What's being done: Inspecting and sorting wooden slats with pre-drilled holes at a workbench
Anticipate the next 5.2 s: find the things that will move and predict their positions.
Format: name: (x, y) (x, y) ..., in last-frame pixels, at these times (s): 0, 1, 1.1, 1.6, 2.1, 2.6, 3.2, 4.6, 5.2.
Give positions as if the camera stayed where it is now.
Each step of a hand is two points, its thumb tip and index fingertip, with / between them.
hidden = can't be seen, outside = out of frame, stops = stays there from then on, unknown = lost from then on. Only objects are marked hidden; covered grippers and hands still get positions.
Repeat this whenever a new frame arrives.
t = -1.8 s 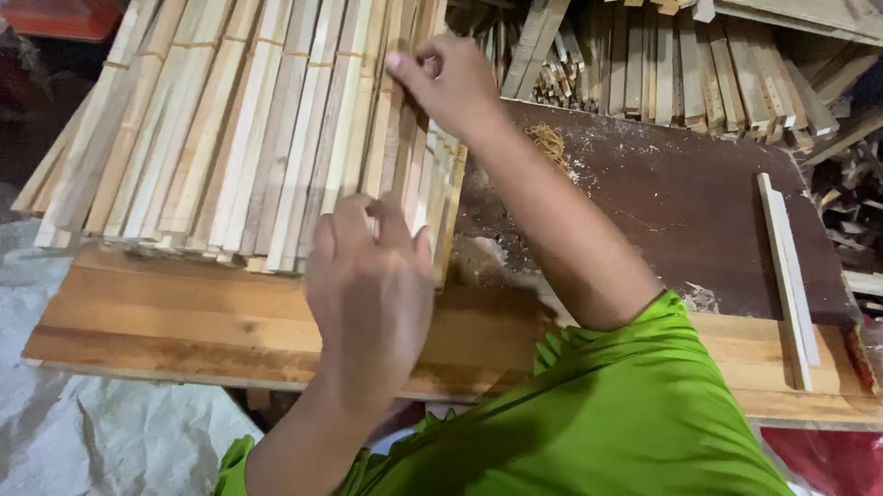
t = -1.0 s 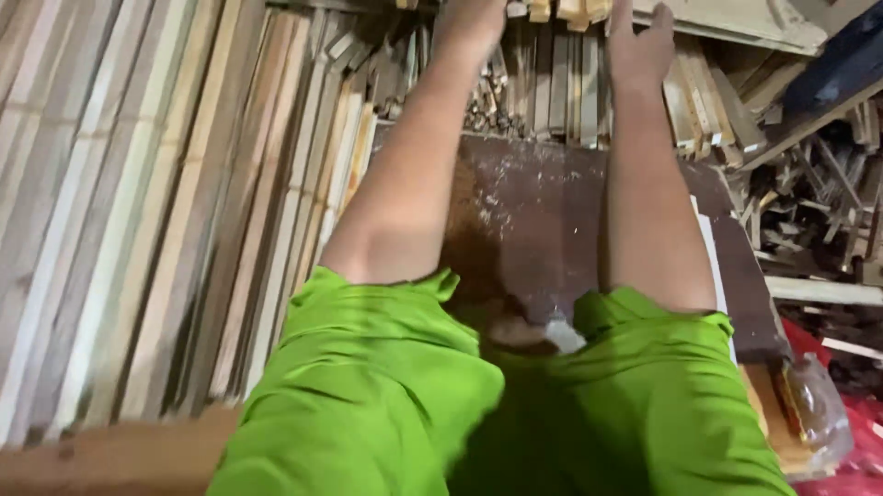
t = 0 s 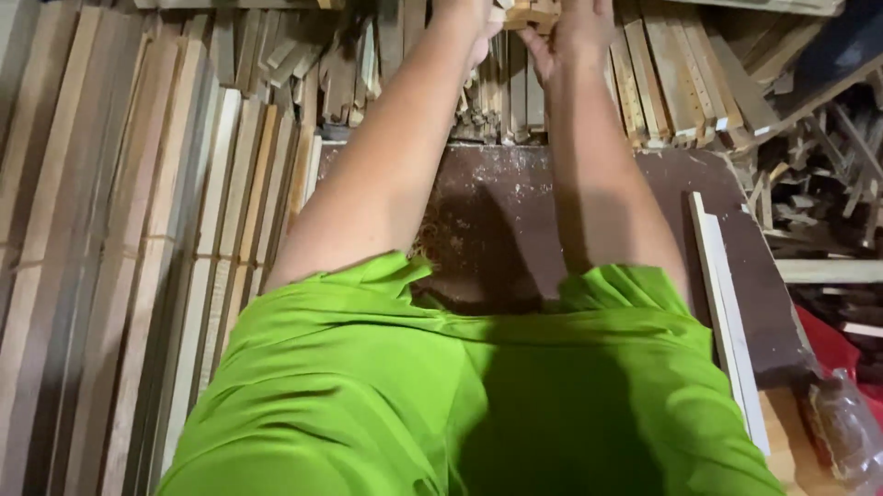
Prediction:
bunch of drilled wooden slats: (527, 14) (540, 60) (535, 62) (567, 87) (593, 192) (671, 388) (695, 482) (660, 491) outside
right hand: outside (655, 3)/(655, 12) (660, 3)/(652, 12) (676, 46)/(650, 45) (680, 125)/(599, 107) (749, 327)/(738, 284) outside/(739, 430) (665, 494)/(713, 483) (638, 488)/(668, 491)

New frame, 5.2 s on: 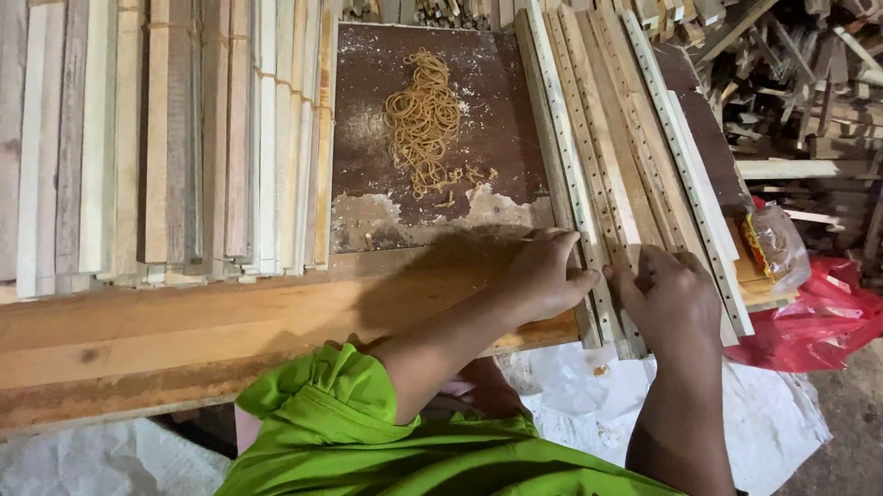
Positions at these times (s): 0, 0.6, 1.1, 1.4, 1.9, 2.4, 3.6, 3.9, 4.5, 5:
pair of tan drilled slats: hidden (605, 173) (586, 164) (486, 158) (451, 156) (444, 161) (397, 280) (369, 265) (375, 245) (373, 248)
rubber band: hidden hidden hidden hidden hidden hidden hidden hidden (468, 66) (477, 47)
left hand: (598, 273)/(576, 229) (588, 268)/(574, 239) (595, 198)/(572, 165) (502, 173)/(481, 149) (462, 177)/(457, 154) (457, 182)/(446, 153) (409, 259)/(418, 269) (384, 251)/(399, 270) (383, 258)/(401, 261) (380, 261)/(401, 246)
right hand: (618, 266)/(640, 267) (616, 272)/(644, 266) (583, 278)/(613, 253) (490, 277)/(517, 238) (464, 270)/(449, 253) (444, 295)/(439, 295) (430, 189)/(438, 188) (469, 84)/(465, 81) (470, 50)/(474, 44) (476, 33)/(492, 45)

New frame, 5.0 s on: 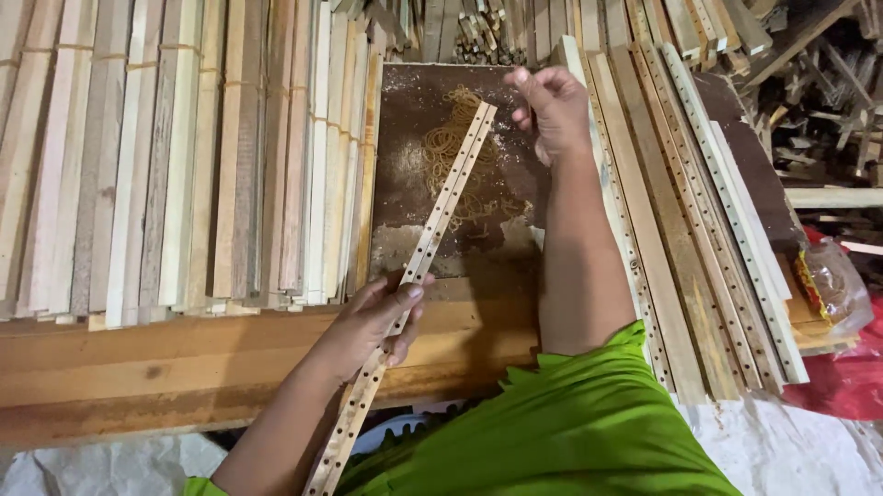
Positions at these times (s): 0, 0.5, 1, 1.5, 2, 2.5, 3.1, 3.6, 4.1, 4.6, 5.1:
pair of tan drilled slats: (411, 282) (413, 287) (407, 250) (417, 257) (422, 266) (426, 269) (444, 276) (483, 174) (438, 126) (423, 335) (331, 352)
rubber band: (515, 91) (489, 106) (487, 75) (477, 74) (491, 101) hidden hidden hidden hidden hidden hidden
left hand: (418, 296)/(437, 280) (420, 282)/(443, 276) (415, 245)/(445, 227) (436, 259)/(412, 235) (443, 262)/(450, 267) (447, 262)/(442, 255) (459, 286)/(448, 302) (499, 165)/(497, 159) (487, 164)/(472, 141) (530, 405)/(524, 322) (407, 352)/(392, 311)
right hand: (514, 78)/(530, 89) (483, 99)/(477, 102) (563, 49)/(540, 39) (488, 32)/(486, 50) (502, 26)/(483, 44) (528, 46)/(481, 64) (528, 66)/(521, 76) (557, 91)/(503, 98) (556, 251)/(561, 245) (603, 240)/(578, 239) (508, 278)/(487, 255)

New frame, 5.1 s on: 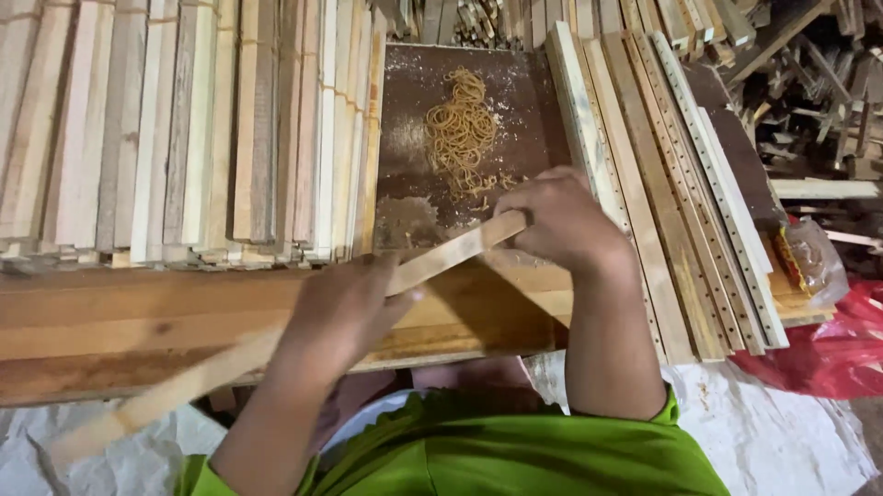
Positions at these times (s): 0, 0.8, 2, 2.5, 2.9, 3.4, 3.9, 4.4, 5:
pair of tan drilled slats: (338, 306) (353, 293) (358, 286) (360, 283) (366, 275) (378, 266) (393, 230) (396, 239) (415, 261)
rubber band: hidden hidden (495, 127) (516, 103) (505, 114) (495, 132) (505, 110) (492, 111) (529, 124)
left hand: (413, 303)/(397, 268) (433, 248)/(419, 230) (430, 244)/(413, 239) (429, 219)/(415, 247) (444, 222)/(426, 214) (445, 224)/(439, 220) (440, 191)/(421, 181) (446, 206)/(427, 185) (455, 246)/(427, 215)
right hand: (507, 239)/(488, 218) (491, 136)/(491, 129) (495, 123)/(496, 120) (522, 97)/(519, 76) (497, 122)/(501, 108) (486, 121)/(488, 92) (560, 125)/(554, 154) (528, 110)/(524, 111) (541, 74)/(529, 83)

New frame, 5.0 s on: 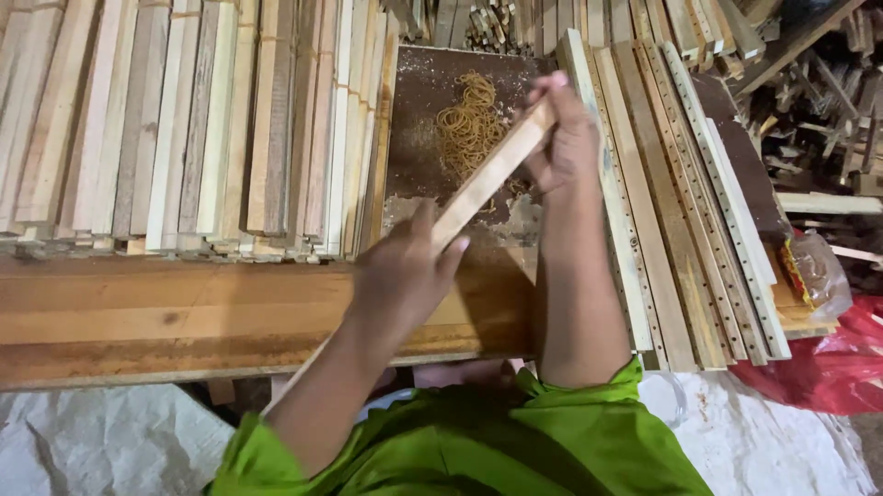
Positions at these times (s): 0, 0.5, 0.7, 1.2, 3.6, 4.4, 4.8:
pair of tan drilled slats: (421, 255) (437, 240) (442, 211) (465, 201) hidden hidden hidden
white drilled wooden slat: (608, 186) (608, 186) (608, 186) (608, 186) (608, 186) (605, 173) (526, 164)
rubber band: (538, 123) (550, 86) (540, 55) (572, 11) hidden hidden hidden
left hand: (462, 242)/(434, 210) (437, 267)/(428, 262) (436, 259)/(417, 240) (439, 281)/(435, 281) (179, 198)/(151, 169) (573, 242)/(571, 231) (551, 200)/(544, 194)
right hand: (552, 74)/(540, 82) (556, 75)/(513, 84) (516, 103)/(497, 106) (545, 80)/(527, 75) (355, 30)/outside (619, 261)/(627, 254) (567, 254)/(571, 249)

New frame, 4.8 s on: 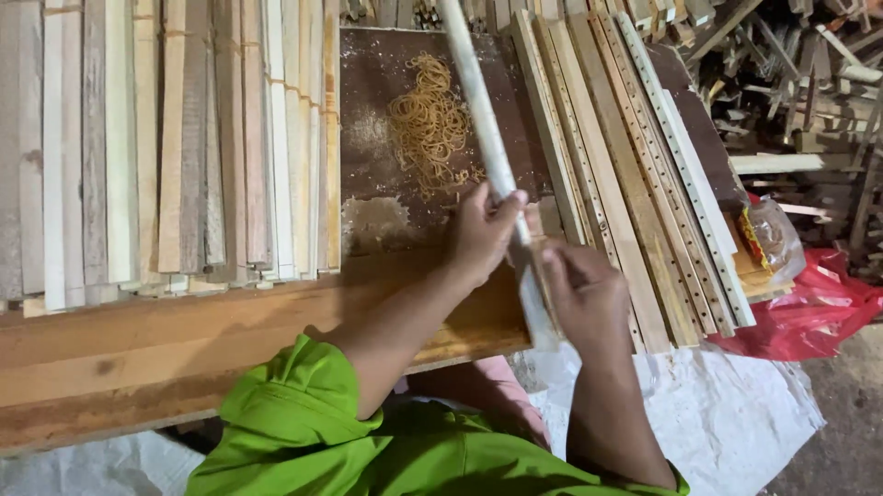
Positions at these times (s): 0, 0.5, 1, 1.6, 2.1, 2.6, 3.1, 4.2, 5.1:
white drilled wooden slat: (494, 154) (490, 149) (484, 156) (482, 150) (445, 138) (447, 129) (453, 132) (399, 186) (373, 256)
tan drilled wooden slat: (599, 163) (586, 148) (505, 160) (496, 159) (459, 148) (460, 129) (465, 132) (413, 188) (386, 260)
left hand: (524, 194)/(516, 186) (499, 181)/(499, 183) (501, 175)/(506, 172) (493, 174)/(497, 169) (461, 141)/(472, 137) (460, 139)/(467, 130) (469, 152)/(468, 130) (413, 158)/(421, 181) (391, 276)/(387, 279)
right hand: (545, 251)/(549, 245) (612, 251)/(616, 242) (525, 238)/(523, 205) (501, 245)/(509, 211) (483, 356)/(499, 237) (473, 337)/(491, 237) (468, 330)/(481, 248) (466, 207)/(465, 209) (472, 162)/(459, 154)

